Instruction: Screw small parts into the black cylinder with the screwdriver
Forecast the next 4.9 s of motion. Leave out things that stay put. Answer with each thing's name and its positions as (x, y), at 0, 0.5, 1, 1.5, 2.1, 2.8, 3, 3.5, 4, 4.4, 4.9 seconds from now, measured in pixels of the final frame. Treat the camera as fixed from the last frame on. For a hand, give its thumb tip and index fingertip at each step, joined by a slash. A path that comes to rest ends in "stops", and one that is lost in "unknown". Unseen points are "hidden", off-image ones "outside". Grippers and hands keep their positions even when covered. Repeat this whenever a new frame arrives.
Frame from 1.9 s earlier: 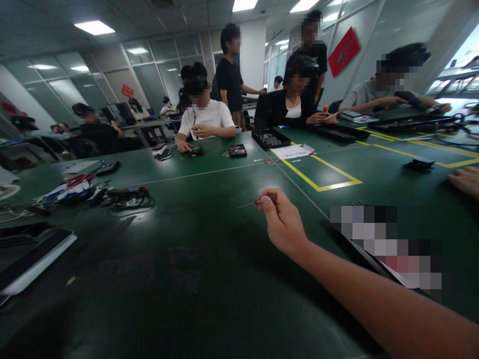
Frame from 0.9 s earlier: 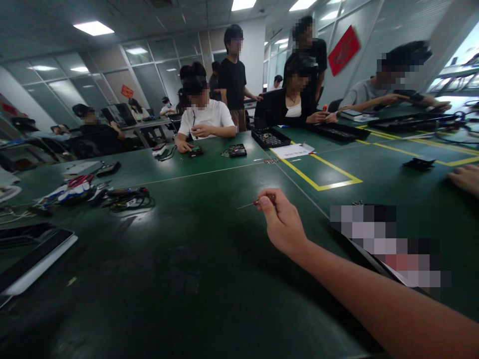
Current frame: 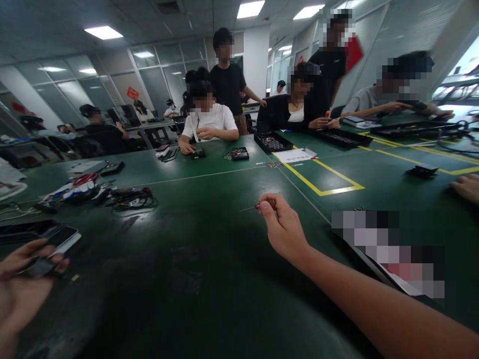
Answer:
small red-handled screwdriver: (257, 206) (258, 205) (251, 214) (250, 212) (248, 216) (250, 213) (252, 215) (252, 215) (253, 216) (253, 215) (252, 210)
black cylinder with silver rim: hidden (206, 208) (228, 219) (230, 220) (229, 220) (229, 220) (230, 222) (229, 221) stops
right hand: (262, 202)/(258, 204) (253, 208)/(255, 212) (258, 209)/(256, 206) (253, 209)/(254, 206) (248, 216)/(253, 217) (254, 210)/(252, 209) (258, 205)/(253, 212) (259, 204)/(253, 212) (262, 208)/(254, 210) (261, 207)/(256, 204) (258, 205)/(259, 205)

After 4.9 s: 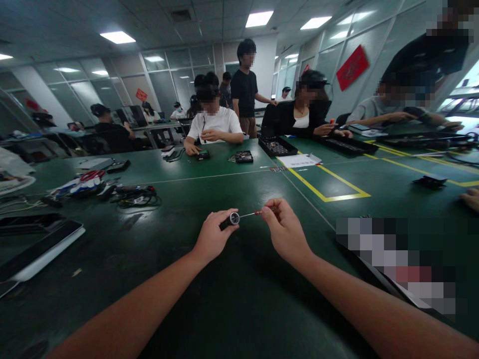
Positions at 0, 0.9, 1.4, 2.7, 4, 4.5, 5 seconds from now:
right hand: (264, 207)/(264, 208) (265, 202)/(261, 210) (265, 206)/(258, 210) (263, 209)/(260, 214) (275, 198)/(269, 205) (268, 200)/(264, 207) (271, 200)/(266, 206)

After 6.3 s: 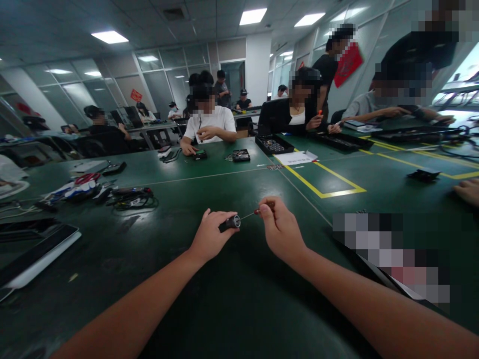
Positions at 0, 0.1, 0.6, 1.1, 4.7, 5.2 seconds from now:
small red-handled screwdriver: (256, 212) (256, 212) (259, 208) (260, 200) (251, 207) (254, 208)
black cylinder with silver rim: (231, 223) (232, 223) (227, 220) (218, 211) hidden hidden
left hand: (236, 229)/(238, 215) (236, 229)/(238, 215) (232, 226)/(232, 215) (231, 214)/(225, 210) unknown
right hand: (262, 206)/(258, 208) (263, 205)/(259, 208) (266, 202)/(262, 205) (266, 200)/(262, 196) (256, 205)/(251, 202) (256, 206)/(252, 199)

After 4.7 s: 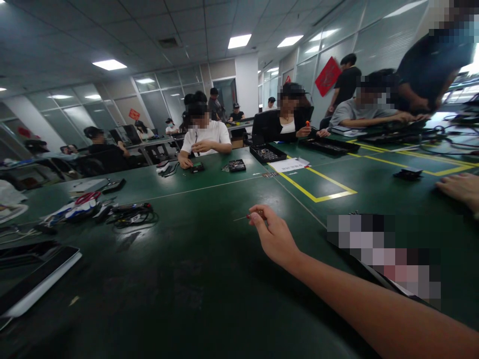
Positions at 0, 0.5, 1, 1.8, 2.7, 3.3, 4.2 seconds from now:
black cylinder with silver rim: hidden hidden (223, 216) (227, 227) (226, 227) stops
right hand: (253, 214)/(248, 211) (253, 214)/(248, 209) (250, 216)/(256, 221) (253, 214)/(252, 211) (254, 216)/(252, 212) (250, 217)/(248, 223) (253, 214)/(246, 218)

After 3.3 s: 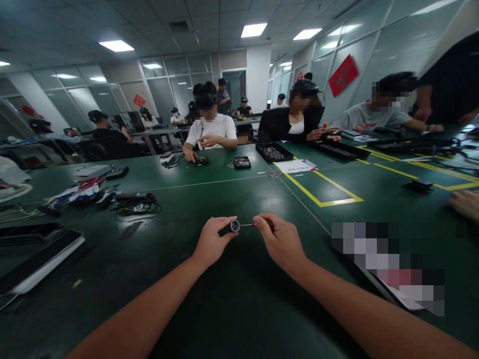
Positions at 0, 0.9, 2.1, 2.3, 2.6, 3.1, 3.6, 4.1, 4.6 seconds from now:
small red-handled screwdriver: (253, 224) (255, 225) (257, 223) (254, 222) (263, 219) (258, 218) (256, 223) stops
right hand: (256, 217)/(252, 223) (259, 215)/(251, 218) (263, 213)/(256, 213) (260, 217)/(258, 213) (273, 205)/(266, 213) (265, 209)/(261, 213) (260, 214)/(253, 221) (261, 214)/(252, 217) (259, 220)/(252, 214)

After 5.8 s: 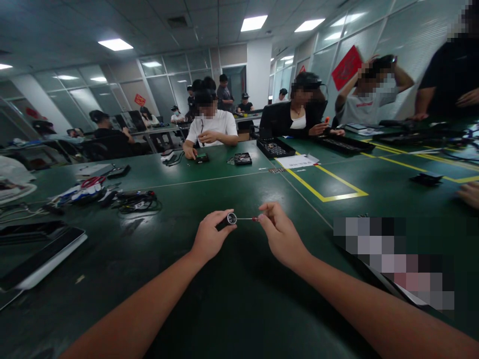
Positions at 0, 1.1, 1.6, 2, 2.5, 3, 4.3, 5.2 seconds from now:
small red-handled screwdriver: (253, 218) (257, 214) (256, 217) (256, 216) (257, 216) (264, 212) (260, 214) (260, 214)
right hand: (261, 214)/(258, 212) (264, 205)/(261, 208) (260, 209)/(257, 215) (264, 212)/(259, 211) (264, 210)/(262, 205) (272, 201)/(270, 206) (266, 207)/(263, 212) (266, 207)/(264, 212)

